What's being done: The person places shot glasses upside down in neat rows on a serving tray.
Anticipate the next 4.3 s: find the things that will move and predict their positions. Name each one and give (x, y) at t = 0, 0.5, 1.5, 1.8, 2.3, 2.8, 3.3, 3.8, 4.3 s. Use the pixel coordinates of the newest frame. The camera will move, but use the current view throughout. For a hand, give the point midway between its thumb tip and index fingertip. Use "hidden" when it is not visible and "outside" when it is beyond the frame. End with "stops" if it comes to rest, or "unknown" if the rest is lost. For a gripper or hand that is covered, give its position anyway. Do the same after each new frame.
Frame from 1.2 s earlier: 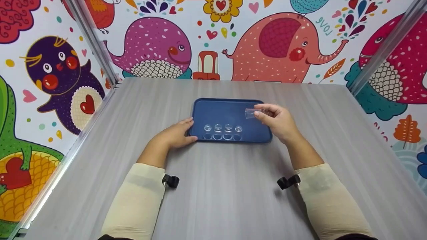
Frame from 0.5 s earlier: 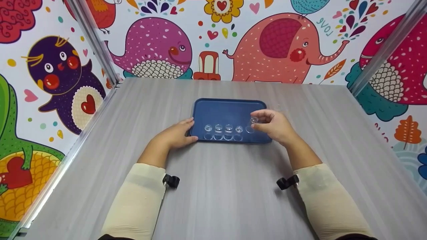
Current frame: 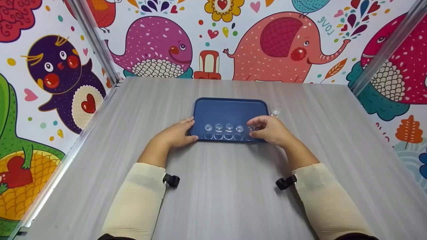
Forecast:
clear shot glass: (276, 111) (276, 111) (276, 111) (276, 111) (276, 111) (277, 113) (272, 111) (265, 110) (262, 114)
right hand: (248, 133) (248, 134) (280, 108) (279, 112) (276, 114) (274, 117) (270, 112) (263, 113) (262, 113)

